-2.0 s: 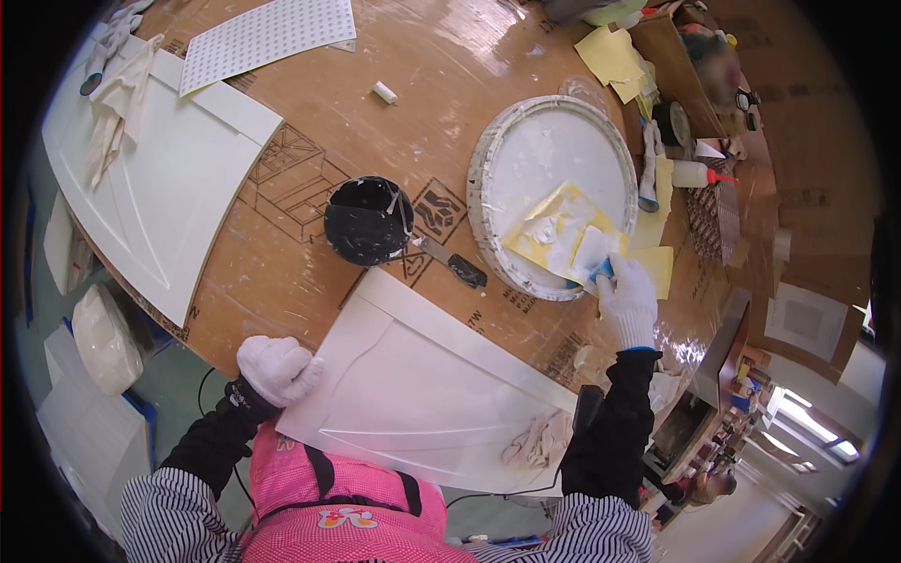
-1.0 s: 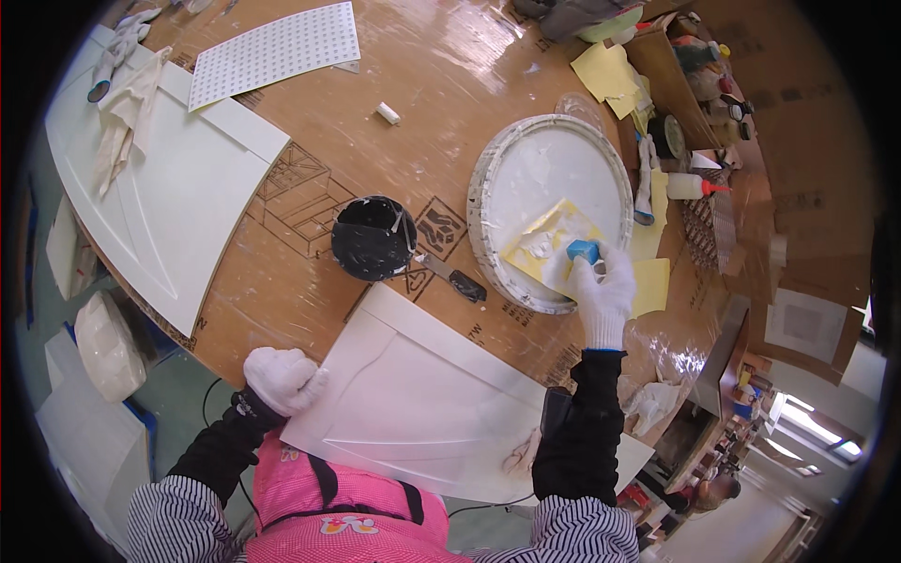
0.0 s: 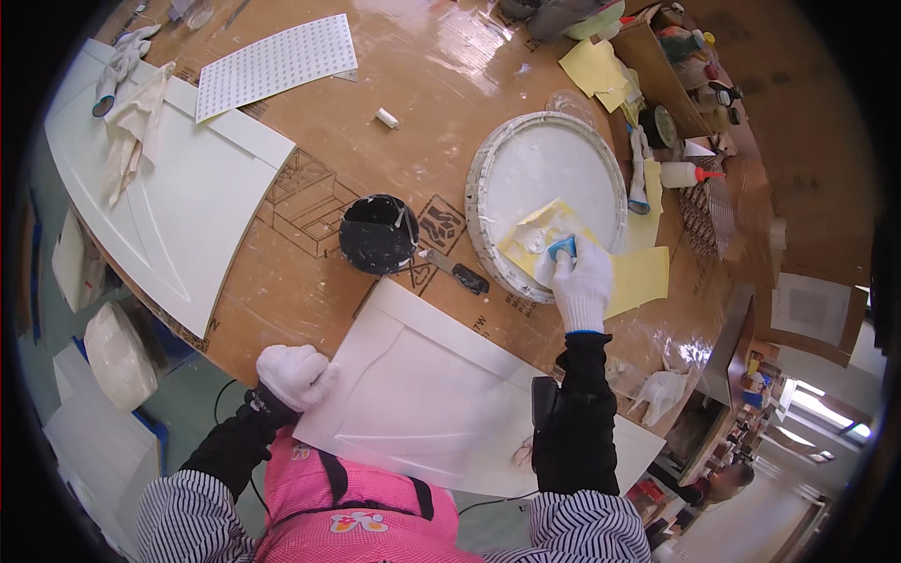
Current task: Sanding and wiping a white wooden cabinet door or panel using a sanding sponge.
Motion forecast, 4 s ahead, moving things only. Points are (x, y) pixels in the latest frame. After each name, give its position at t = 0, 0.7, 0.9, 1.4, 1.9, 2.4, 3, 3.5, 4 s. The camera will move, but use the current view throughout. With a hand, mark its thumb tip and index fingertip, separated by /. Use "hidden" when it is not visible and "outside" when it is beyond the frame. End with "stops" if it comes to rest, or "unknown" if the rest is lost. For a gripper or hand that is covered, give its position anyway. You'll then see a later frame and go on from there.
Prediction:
small blue sanding sponge block: (562, 249) (590, 294) (581, 273) (563, 245) (595, 293) (435, 371) (431, 346) stops
left hand: (335, 366)/(314, 376) (338, 361)/(322, 369) (334, 361)/(318, 369) (335, 360)/(319, 368) (336, 362)/(317, 370) (338, 365)/(322, 370) (296, 335)/(287, 338) stops
right hand: (563, 253)/(574, 238) (603, 289)/(576, 281) (593, 279)/(587, 265) (561, 246)/(578, 239) (607, 294)/(589, 286) (430, 379)/(440, 360) (421, 361)/(440, 336) stops

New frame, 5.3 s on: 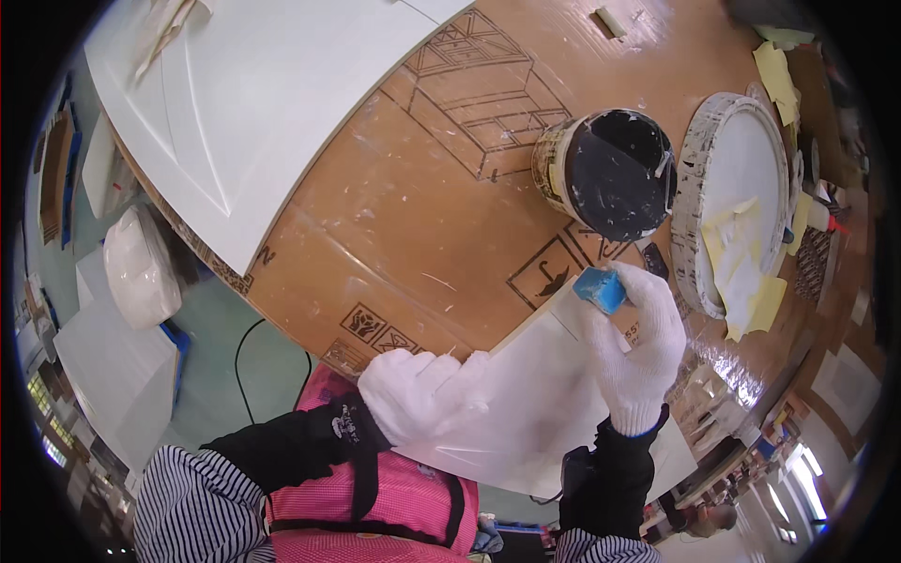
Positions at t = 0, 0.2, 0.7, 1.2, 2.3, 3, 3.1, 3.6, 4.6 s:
small blue sanding sponge block: (600, 289) (576, 298) (604, 274) (597, 284) (612, 272) (609, 271) (625, 262) (611, 289) (677, 320)
left hand: (472, 399)/(481, 354) (475, 401)/(481, 356) (482, 401)/(481, 358) (483, 402)/(483, 360) (482, 400)/(479, 358) (481, 401)/(478, 357) (473, 399)/(479, 354) (469, 392)/(477, 355) (476, 376)/(486, 336)
right hand: (596, 308)/(617, 265) (578, 316)/(587, 278) (596, 294)/(610, 260) (594, 297)/(609, 262) (611, 285)/(627, 250) (611, 281)/(626, 246) (624, 273)/(640, 239) (605, 304)/(631, 269) (676, 335)/(689, 311)

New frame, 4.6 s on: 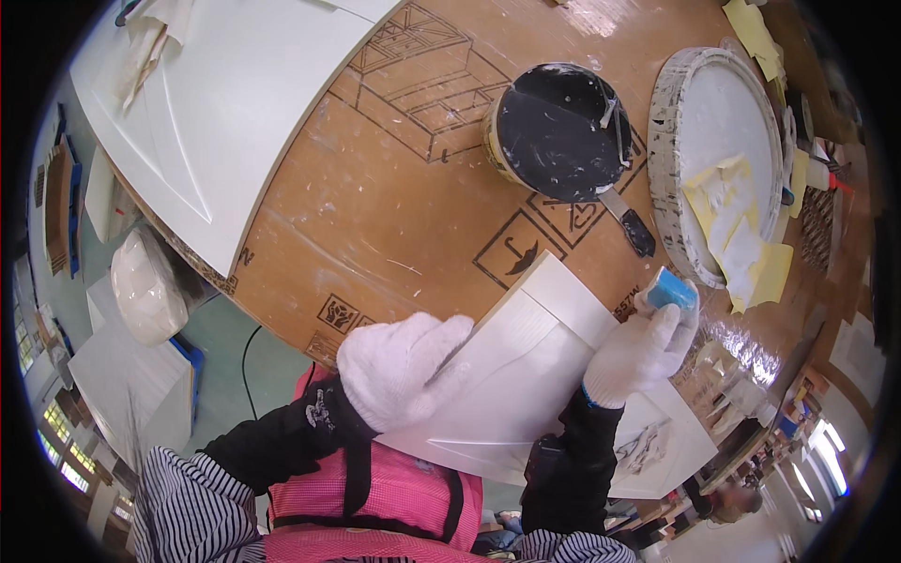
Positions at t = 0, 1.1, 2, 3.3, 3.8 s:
small blue sanding sponge block: (670, 293) (590, 342) (546, 344) (544, 355) (492, 383)
left hand: (456, 363)/(462, 322) (312, 344)/(330, 304) (337, 216)/(342, 186) stops
right hand: (670, 309)/(684, 283) (590, 357)/(621, 322) (525, 354)/(560, 335) (524, 361)/(559, 348) (488, 390)/(510, 376)

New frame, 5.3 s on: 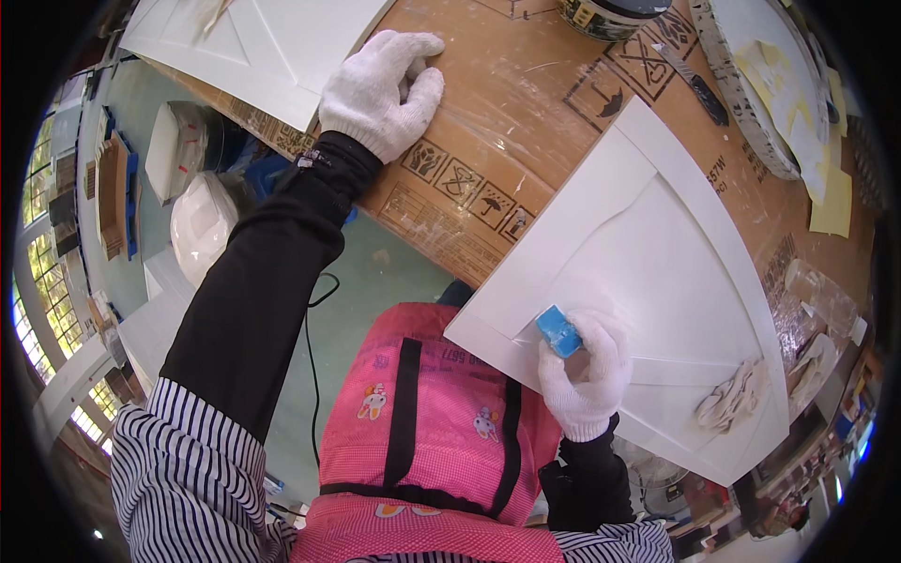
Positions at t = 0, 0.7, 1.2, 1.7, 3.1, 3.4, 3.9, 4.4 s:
small blue sanding sponge block: (558, 331) (539, 345) (548, 341) (530, 352) (533, 345) (532, 342) (543, 336) (567, 321)
right hand: (548, 342)/(571, 316) (539, 353)/(550, 332) (548, 353)/(559, 331) (537, 366)/(533, 344) (542, 363)/(532, 346) (542, 364)/(530, 347) (545, 360)/(536, 343) (566, 331)/(568, 320)

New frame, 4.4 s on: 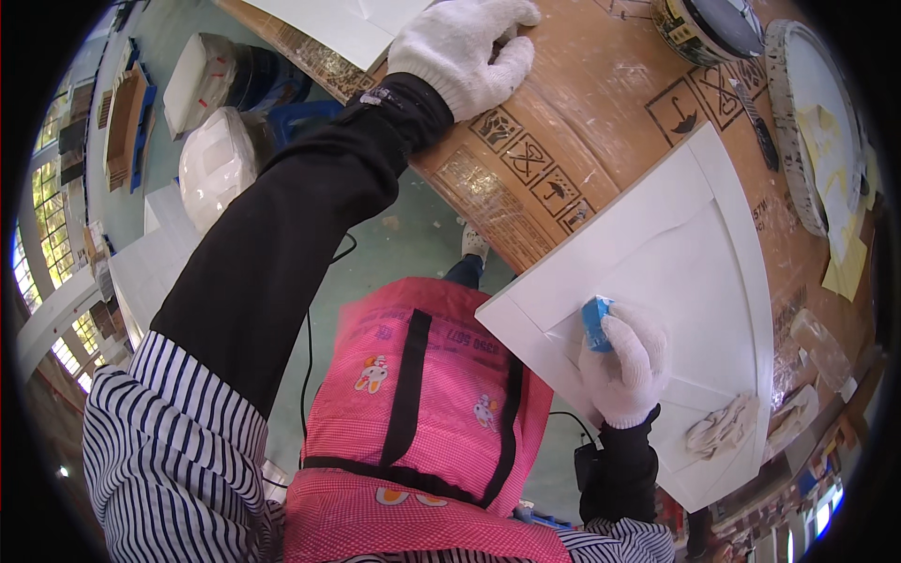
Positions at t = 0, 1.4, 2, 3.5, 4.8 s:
small blue sanding sponge block: (597, 324) (589, 327) (581, 334) (595, 323) (600, 322)
right hand: (590, 333)/(603, 324) (596, 335)/(602, 324) (587, 346)/(588, 334) (590, 332)/(602, 314) (590, 335)/(605, 314)

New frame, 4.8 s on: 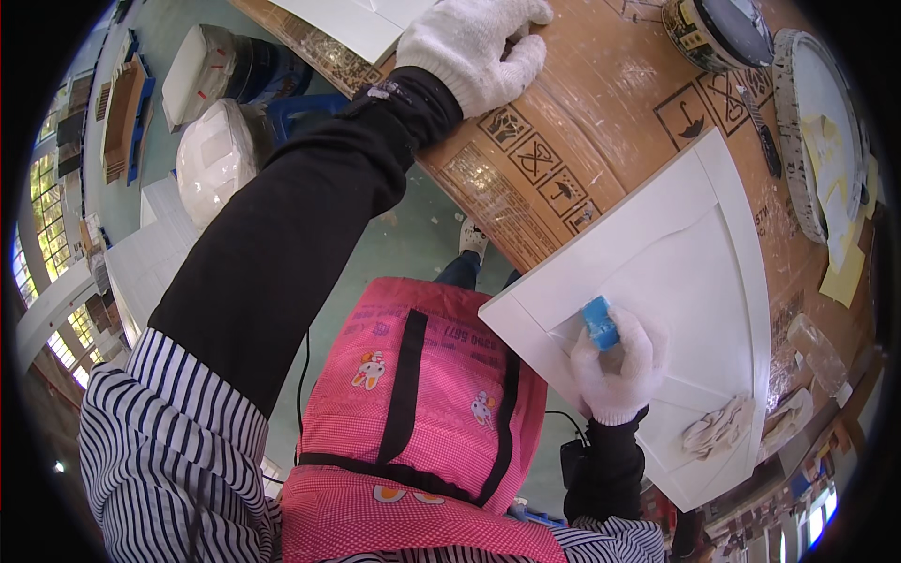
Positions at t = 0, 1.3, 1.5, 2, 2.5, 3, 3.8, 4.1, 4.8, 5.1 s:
small blue sanding sponge block: (600, 322) (626, 290) (600, 323) (602, 310) (626, 287) (683, 255) (741, 248) (612, 316) (576, 402) (607, 396)
left hand: (530, 40)/(537, 17) (530, 40)/(534, 19) (529, 40)/(533, 18) (525, 45)/(534, 20) (523, 42)/(537, 18) (519, 44)/(533, 18) (520, 44)/(534, 20) (524, 38)/(535, 13) (577, 286)/(629, 236) (419, 409)/(394, 394)
right hand: (589, 334)/(605, 314) (617, 307)/(640, 283) (598, 330)/(616, 307) (597, 318)/(615, 297) (619, 294)/(646, 272) (670, 263)/(701, 244) (747, 266)/(747, 229) (615, 325)/(632, 288) (592, 402)/(569, 373) (606, 404)/(614, 380)

